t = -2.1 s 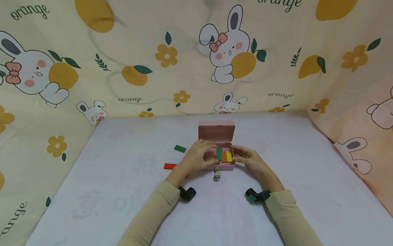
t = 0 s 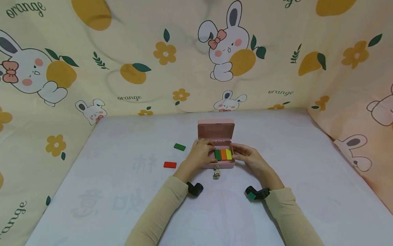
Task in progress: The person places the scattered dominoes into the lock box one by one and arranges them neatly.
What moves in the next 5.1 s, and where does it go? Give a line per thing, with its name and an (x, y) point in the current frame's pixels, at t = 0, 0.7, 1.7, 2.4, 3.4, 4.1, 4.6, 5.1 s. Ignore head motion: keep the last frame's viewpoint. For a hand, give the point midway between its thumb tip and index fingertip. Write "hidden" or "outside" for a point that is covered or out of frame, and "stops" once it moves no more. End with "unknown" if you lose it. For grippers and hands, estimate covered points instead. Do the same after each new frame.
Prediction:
left hand: (220, 155) (220, 154) (216, 154) (208, 158) (197, 163) (192, 167) (188, 168) (187, 170)

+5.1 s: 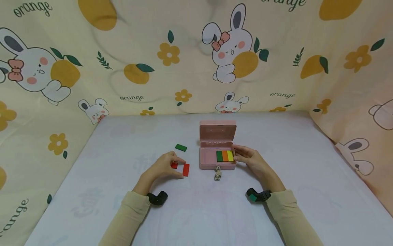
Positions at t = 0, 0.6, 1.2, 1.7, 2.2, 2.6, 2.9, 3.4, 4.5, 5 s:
red domino: (186, 170) (186, 169) (188, 164) (191, 164) (191, 163) (192, 161) (193, 160) (196, 158) (204, 155) (206, 155)
left hand: (188, 170) (189, 170) (191, 165) (193, 164) (194, 164) (195, 162) (195, 162) (199, 159) (207, 155) (208, 155)

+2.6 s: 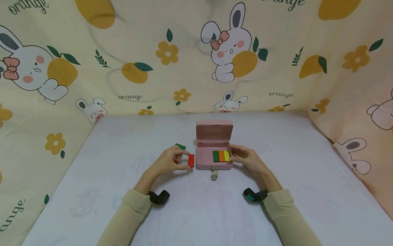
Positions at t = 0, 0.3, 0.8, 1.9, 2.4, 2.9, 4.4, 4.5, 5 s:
red domino: (191, 161) (192, 160) (195, 158) (203, 155) (205, 155) (207, 156) stops
left hand: (194, 162) (194, 162) (197, 159) (205, 155) (207, 155) (209, 156) stops

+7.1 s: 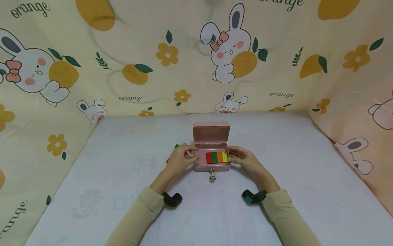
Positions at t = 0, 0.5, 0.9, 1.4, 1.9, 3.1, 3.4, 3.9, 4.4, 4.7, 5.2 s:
left hand: (202, 154) (198, 153) (194, 150) (191, 148) (186, 148) (184, 148) (184, 148) (183, 149) (183, 148) (184, 148) (186, 148)

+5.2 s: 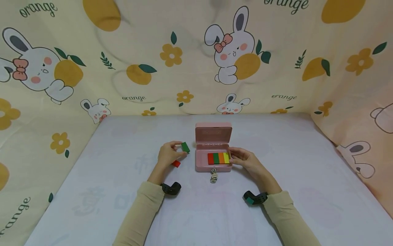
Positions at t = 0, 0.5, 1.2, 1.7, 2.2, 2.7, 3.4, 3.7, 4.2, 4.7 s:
green domino: (185, 148) (188, 147) (191, 148) (196, 149) (199, 151) (200, 151) (203, 153) (204, 154) stops
left hand: (188, 148) (191, 148) (194, 148) (198, 150) (201, 152) (204, 152) (206, 154) (207, 155) stops

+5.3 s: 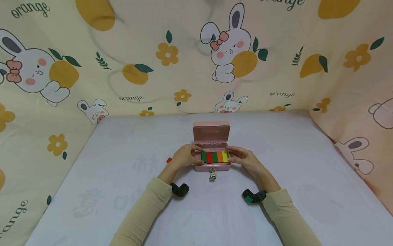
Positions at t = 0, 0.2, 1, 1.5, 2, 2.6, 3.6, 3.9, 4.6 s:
left hand: (207, 157) (207, 157) (207, 156) (205, 154) (202, 153) (197, 156) (185, 158) (183, 159) (178, 160)

